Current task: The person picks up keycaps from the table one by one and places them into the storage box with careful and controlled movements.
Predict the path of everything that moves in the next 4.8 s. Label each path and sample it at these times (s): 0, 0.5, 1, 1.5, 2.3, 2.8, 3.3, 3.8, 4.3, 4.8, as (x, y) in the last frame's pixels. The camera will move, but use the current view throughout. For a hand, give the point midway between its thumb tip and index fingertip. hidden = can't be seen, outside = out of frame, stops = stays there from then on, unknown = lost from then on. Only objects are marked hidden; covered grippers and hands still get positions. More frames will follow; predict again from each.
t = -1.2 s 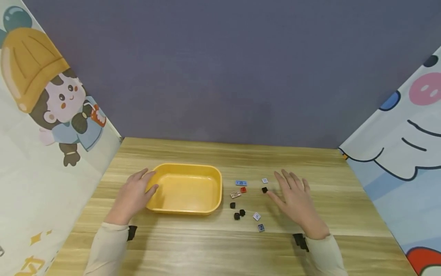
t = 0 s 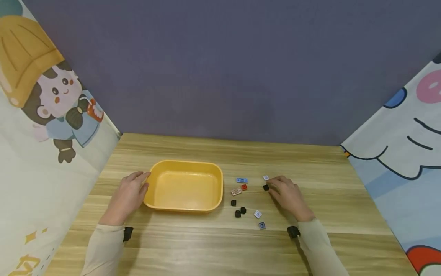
black keycap: (266, 187) (266, 187) (252, 181) (225, 177) (215, 187) (211, 185) stops
right hand: (271, 188) (270, 188) (256, 181) (229, 179) (214, 181) (235, 178) (266, 178) (272, 179) stops

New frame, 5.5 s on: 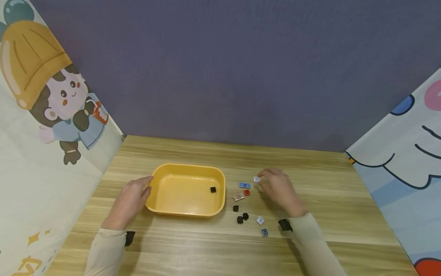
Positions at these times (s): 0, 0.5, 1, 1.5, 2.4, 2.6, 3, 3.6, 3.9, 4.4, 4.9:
white keycap: (256, 179) (233, 181) (217, 185) (208, 196) stops
long pink keycap: (238, 197) (238, 197) (238, 197) (238, 197) (238, 197) (238, 197) (239, 196) (238, 195) (237, 190) (226, 187) (215, 191)
right hand: (260, 181) (236, 183) (221, 188) (225, 185) (245, 191) (245, 194) (244, 196) (244, 196) (243, 191) (232, 188) (222, 190)

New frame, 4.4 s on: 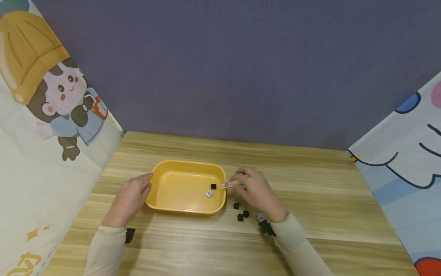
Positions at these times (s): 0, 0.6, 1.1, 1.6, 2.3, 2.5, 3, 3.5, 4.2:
long pink keycap: (227, 185) (216, 189) (216, 193) stops
white keycap: (260, 218) (260, 218) (260, 218) (260, 218) (261, 218) (261, 218) (259, 214) (241, 196) (216, 191)
right hand: (233, 186) (223, 188) (234, 191) (257, 205) (264, 219) (264, 220) (262, 217) (244, 198) (218, 194)

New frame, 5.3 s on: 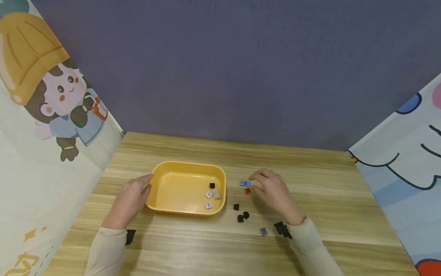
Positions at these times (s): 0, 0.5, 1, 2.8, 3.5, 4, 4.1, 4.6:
red keycap: (247, 191) (247, 191) (248, 191) (216, 193) (204, 208) stops
right hand: (252, 185) (252, 191) (251, 192) (220, 195) (227, 191) (243, 188) (245, 188) (251, 189)

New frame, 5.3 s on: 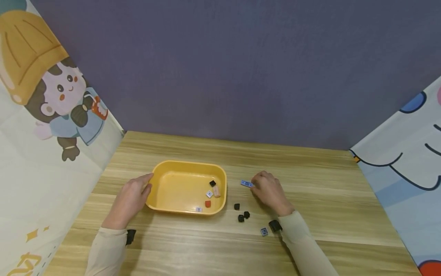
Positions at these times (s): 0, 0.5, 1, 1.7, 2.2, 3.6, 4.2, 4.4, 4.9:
long light blue keycap: (247, 184) (246, 183) (236, 180) (219, 188) (214, 204) stops
small dark blue keycap: (264, 232) (264, 232) (264, 232) hidden hidden (264, 231) (263, 229) (260, 223) (243, 195)
right hand: (253, 187) (252, 186) (244, 184) (226, 190) (233, 189) (266, 234) (265, 231) (262, 224) (244, 199)

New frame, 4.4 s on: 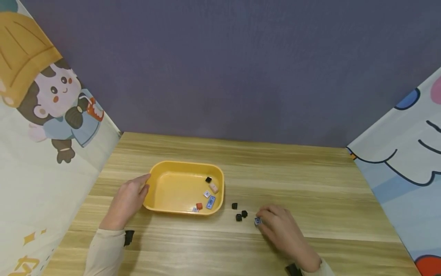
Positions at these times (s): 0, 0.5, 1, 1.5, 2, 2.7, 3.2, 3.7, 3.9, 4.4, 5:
small dark blue keycap: (258, 222) (240, 194) (221, 185) (214, 192) stops
black keycap: (234, 205) (234, 205) (234, 205) (234, 205) (234, 205) (234, 205) (234, 205) (234, 203) (234, 198) (222, 189) (209, 197)
right hand: (260, 223) (242, 198) (222, 188) (223, 185) (234, 193) (238, 208) (238, 208) (238, 206) (238, 201) (226, 192) (223, 190)

